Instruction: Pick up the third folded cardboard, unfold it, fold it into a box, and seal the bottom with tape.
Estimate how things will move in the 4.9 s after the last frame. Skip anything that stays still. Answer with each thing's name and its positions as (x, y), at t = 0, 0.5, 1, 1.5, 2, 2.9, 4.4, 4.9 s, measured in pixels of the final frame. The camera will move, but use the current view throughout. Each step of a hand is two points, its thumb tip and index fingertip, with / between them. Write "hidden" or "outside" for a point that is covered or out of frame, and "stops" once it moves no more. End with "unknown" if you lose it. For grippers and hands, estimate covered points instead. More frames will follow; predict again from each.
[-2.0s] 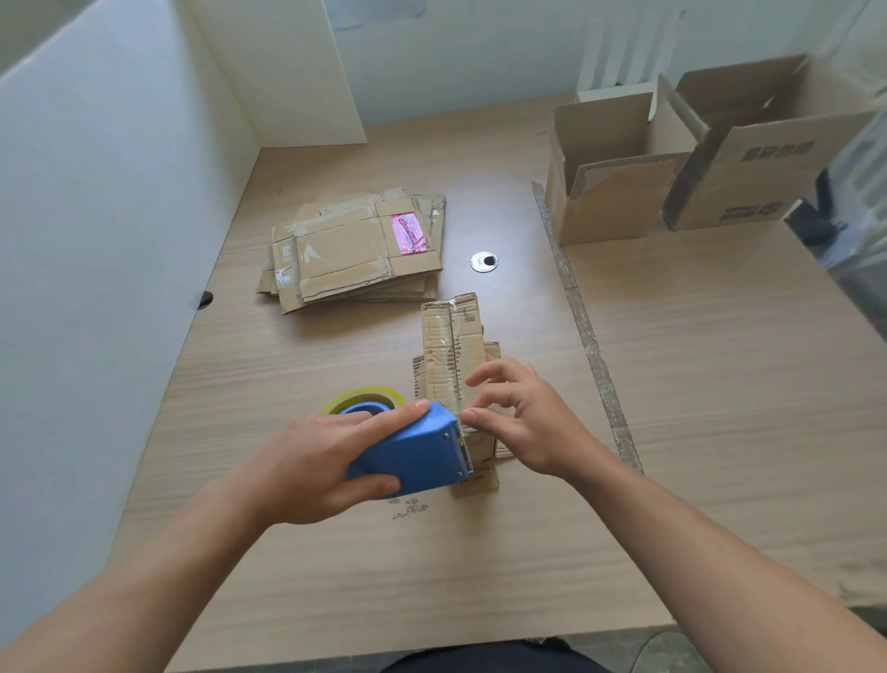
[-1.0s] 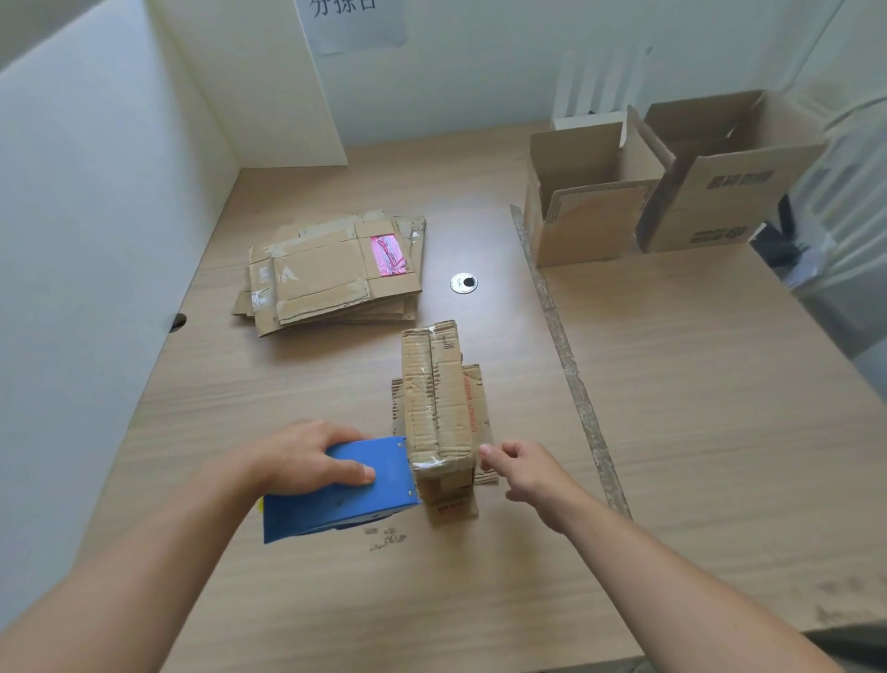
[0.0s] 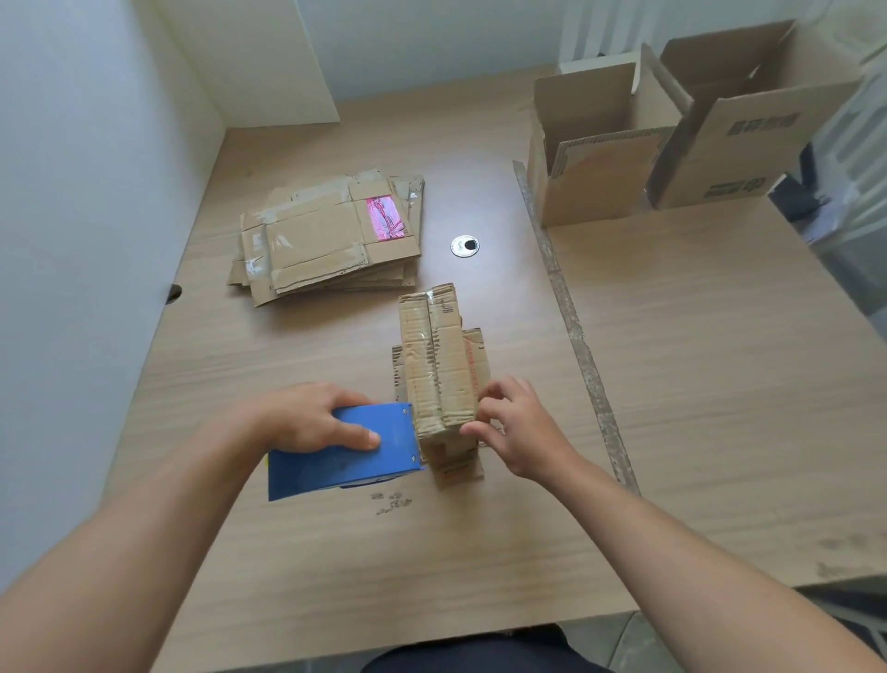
blue tape dispenser with yellowish tape roll: (342, 450) (347, 451) (344, 451) (274, 462) (344, 432) (355, 440) (289, 422) (283, 424)
narrow cardboard box with red print: (439, 377) (429, 373) (427, 370) (428, 366) (431, 365) (426, 370) (454, 397) (453, 387)
left hand: (378, 440)/(389, 422) (377, 440)/(391, 420) (377, 439)/(392, 416) (306, 450)/(323, 438) (371, 415)/(371, 382) (382, 415)/(369, 399) (295, 398)/(282, 356) (290, 400)/(278, 359)
right hand: (462, 428)/(481, 432) (457, 420)/(429, 393) (450, 426)/(431, 394) (437, 420)/(423, 388) (435, 420)/(421, 384) (415, 428)/(427, 374) (397, 432)/(406, 369) (381, 416)/(413, 380)

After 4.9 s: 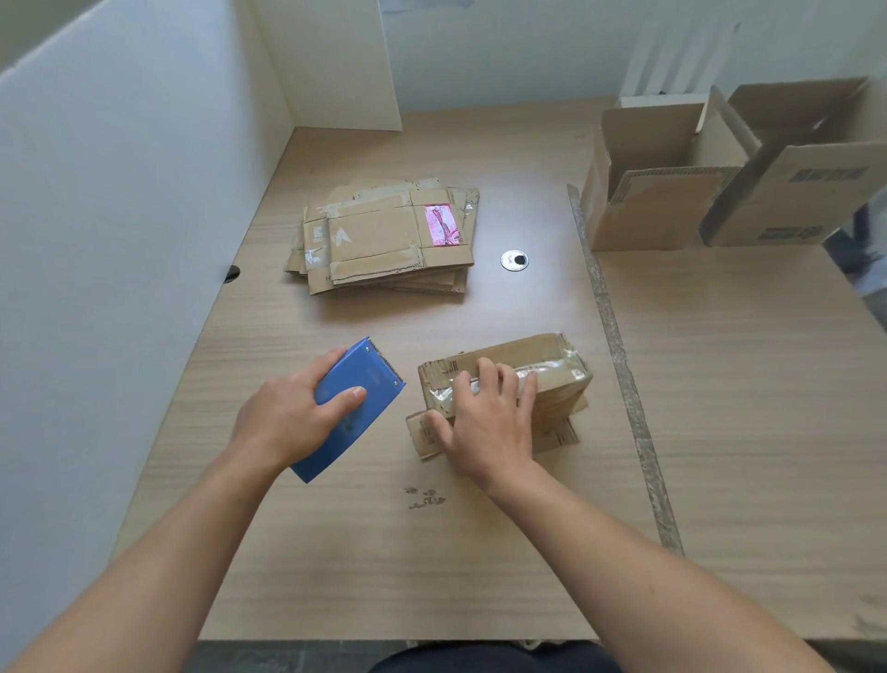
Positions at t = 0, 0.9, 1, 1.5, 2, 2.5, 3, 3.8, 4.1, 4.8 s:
blue tape dispenser with yellowish tape roll: (342, 407) (359, 418) (366, 420) (392, 418) (416, 429) (406, 454) (415, 456) (412, 450) (415, 450) (368, 457)
narrow cardboard box with red print: (502, 393) (466, 379) (467, 379) (472, 377) stops
left hand: (352, 384)/(343, 344) (368, 397)/(359, 353) (378, 404)/(372, 356) (402, 446)/(414, 378) (416, 458)/(436, 385) (429, 437)/(444, 409) (439, 438)/(443, 434) (435, 436)/(445, 425) (439, 439)/(453, 418) (397, 441)/(408, 421)
right hand: (432, 412)/(464, 381) (512, 436)/(484, 408) (505, 436)/(486, 408) (464, 404)/(452, 361) (472, 394)/(481, 406) (542, 365)/(556, 392) (516, 393)/(522, 416) (505, 414)/(523, 415) (489, 420)/(469, 387) (489, 420)/(470, 394)

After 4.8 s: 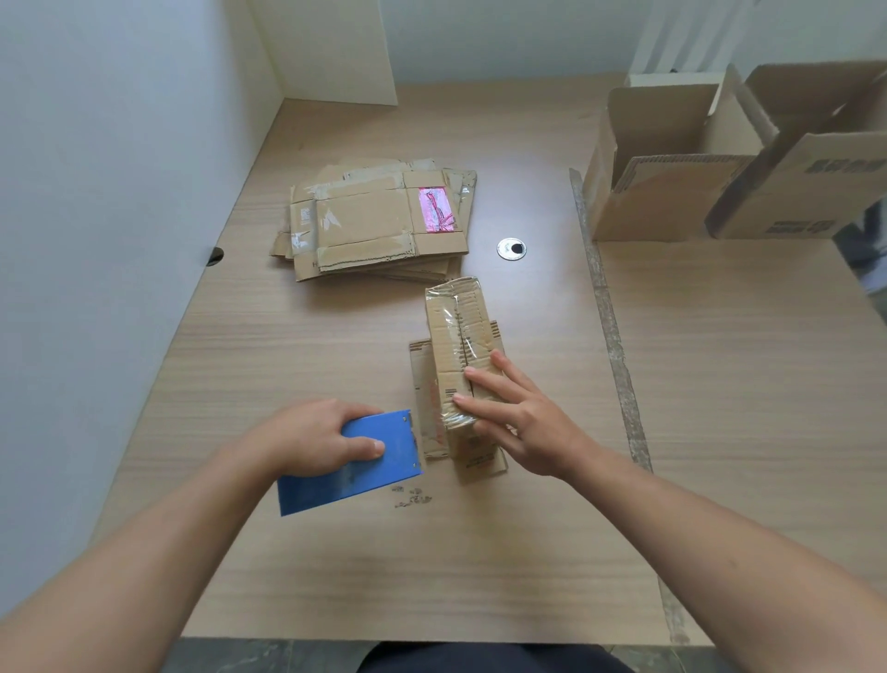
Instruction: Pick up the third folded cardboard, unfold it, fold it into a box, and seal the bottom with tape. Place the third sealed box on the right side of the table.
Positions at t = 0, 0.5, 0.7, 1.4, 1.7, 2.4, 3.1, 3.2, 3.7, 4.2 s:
blue tape dispenser with yellowish tape roll: (348, 462) (388, 445) (394, 447) (336, 434) (337, 433) (347, 447) stops
narrow cardboard box with red print: (462, 372) (466, 370) (465, 376) (477, 380) (493, 361) (487, 356) (533, 344) (524, 361) (535, 391) (553, 367)
left hand: (380, 443)/(393, 421) (424, 419)/(408, 412) (433, 417)/(418, 406) (366, 440)/(352, 388) (368, 444)/(356, 390) (428, 381)/(436, 370) (506, 314)/(432, 238) (508, 306)/(444, 250) (465, 343)/(447, 326) (485, 316)/(474, 320)
right hand: (477, 421)/(459, 394) (468, 417)/(457, 399) (453, 418)/(458, 403) (521, 400)/(532, 367) (565, 387)/(567, 360) (518, 393)/(542, 369) (561, 401)/(564, 349) (554, 418)/(551, 368) (586, 369)/(617, 336) (665, 332)/(632, 315)

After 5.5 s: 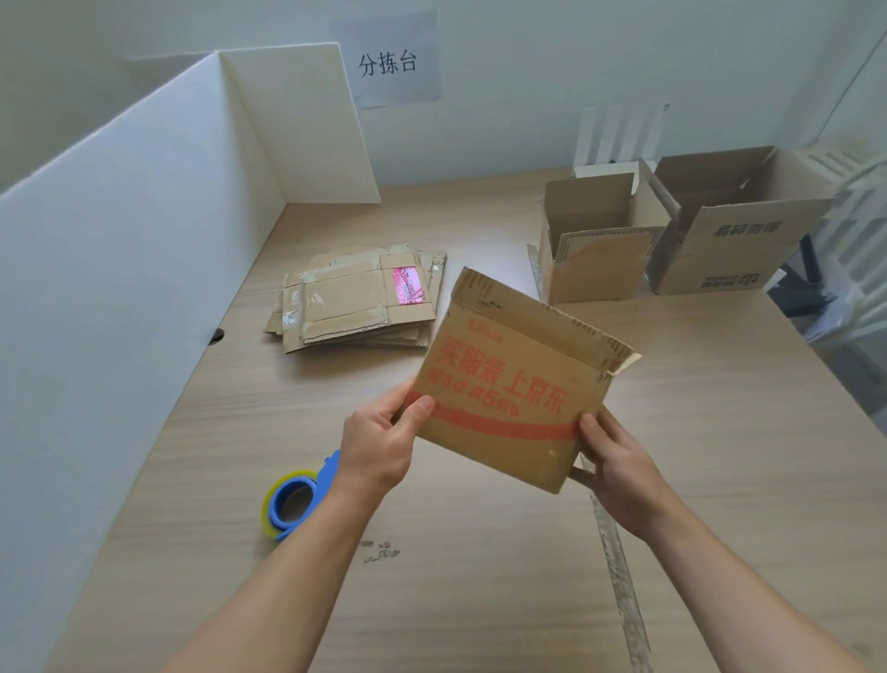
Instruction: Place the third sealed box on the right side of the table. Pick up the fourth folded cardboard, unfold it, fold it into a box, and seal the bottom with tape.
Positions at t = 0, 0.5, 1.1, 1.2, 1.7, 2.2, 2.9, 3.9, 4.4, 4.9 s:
narrow cardboard box with red print: (516, 384) (474, 418) (475, 433) (488, 433) (603, 386) (754, 310) (759, 281) (751, 280) stops
left hand: (427, 399)/(438, 374) (415, 432)/(403, 379) (414, 417)/(402, 371) (420, 416)/(416, 372) (480, 373)/(480, 345) (638, 303)/(641, 277) (691, 284)/(686, 262) (455, 371)/(443, 347) (309, 381)/(301, 368) (303, 321)/(299, 316)
right hand: (578, 411)/(560, 392) (538, 449)/(561, 373) (522, 464)/(551, 390) (531, 464)/(565, 395) (656, 415)/(706, 363) (834, 311)/(861, 274) (830, 280)/(849, 243) (551, 359)/(560, 346) (406, 346)/(418, 339) (395, 297)/(405, 291)

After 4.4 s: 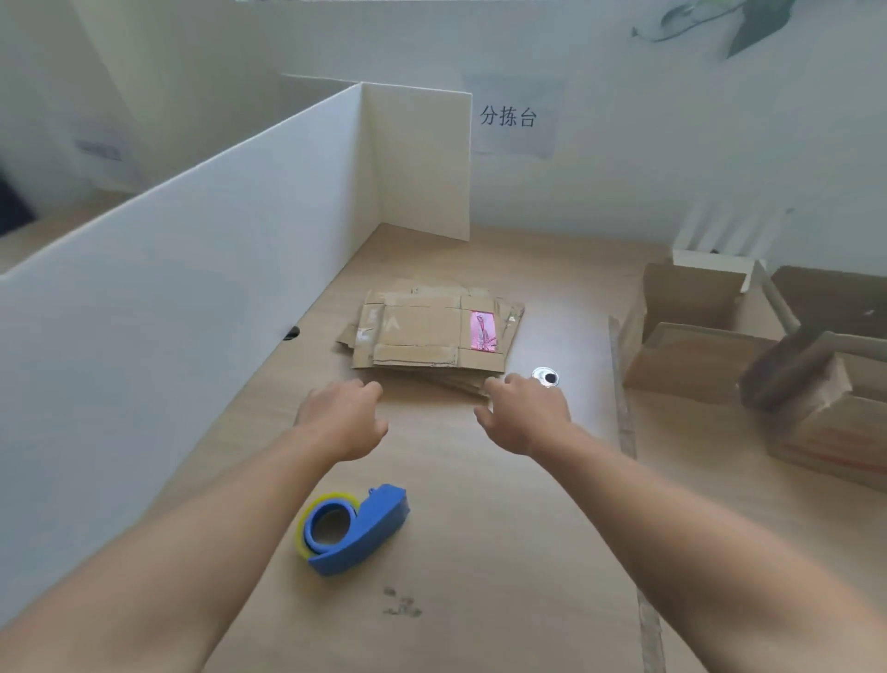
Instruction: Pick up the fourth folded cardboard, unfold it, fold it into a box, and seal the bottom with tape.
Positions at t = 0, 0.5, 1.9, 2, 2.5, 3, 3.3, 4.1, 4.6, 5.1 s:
blue tape dispenser with yellowish tape roll: (353, 529) (353, 529) (353, 529) (353, 529) (353, 529) (353, 529) (353, 529) (354, 517) (369, 502) (438, 526)
small cardboard box with pink label: (428, 332) (430, 333) (509, 518) (507, 527) (496, 543) (494, 544) (497, 554) (490, 552) (490, 552) (505, 554)
left hand: (381, 412)/(374, 395) (379, 343)/(375, 337) (450, 546)/(440, 468) (447, 555)/(447, 483) (460, 540)/(430, 443) (459, 527)/(451, 506) (454, 553)/(450, 527) (373, 535)/(369, 480) (377, 518)/(380, 459) (428, 569)/(472, 514)
right hand: (482, 402)/(493, 396) (471, 342)/(481, 338) (541, 586)/(588, 505) (546, 588)/(592, 509) (543, 578)/(577, 517) (543, 547)/(545, 514) (543, 570)/(542, 539) (489, 554)/(482, 529) (491, 550)/(487, 519) (501, 542)/(496, 502)

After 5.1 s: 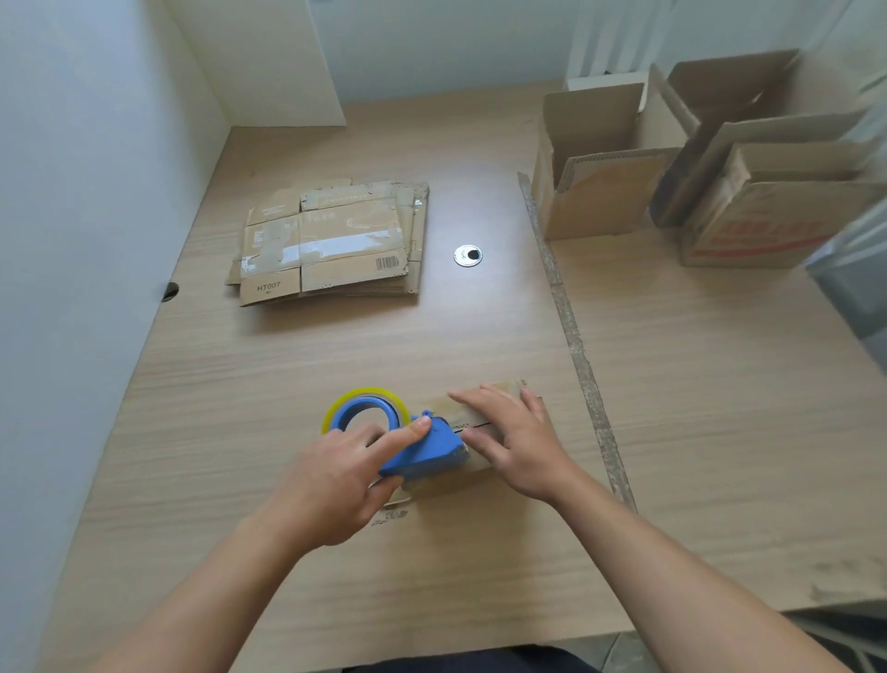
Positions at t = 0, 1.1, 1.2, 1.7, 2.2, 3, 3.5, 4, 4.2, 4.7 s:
blue tape dispenser with yellowish tape roll: (395, 436) (429, 431) (430, 430) (425, 429) (419, 432) (290, 469) (292, 483) (298, 490) (303, 489) (291, 504)
small cardboard box with pink label: (467, 437) (487, 433) (487, 433) (487, 433) (474, 435) (448, 437) (432, 444) stops
left hand: (398, 478)/(424, 413) (420, 456)/(438, 400) (420, 456)/(438, 400) (422, 453)/(442, 395) (431, 441)/(444, 376) (331, 455)/(344, 446) (334, 473)/(349, 457) (353, 466)/(361, 459) (363, 460)/(359, 454) (339, 460)/(333, 436)
right hand: (461, 427)/(446, 392) (552, 397)/(566, 404) (548, 399)/(560, 404) (539, 393)/(550, 394) (509, 399)/(524, 406) (512, 398)/(512, 368) (437, 471)/(432, 412) (424, 467)/(428, 407) (423, 466)/(427, 407) (388, 457)/(426, 411)

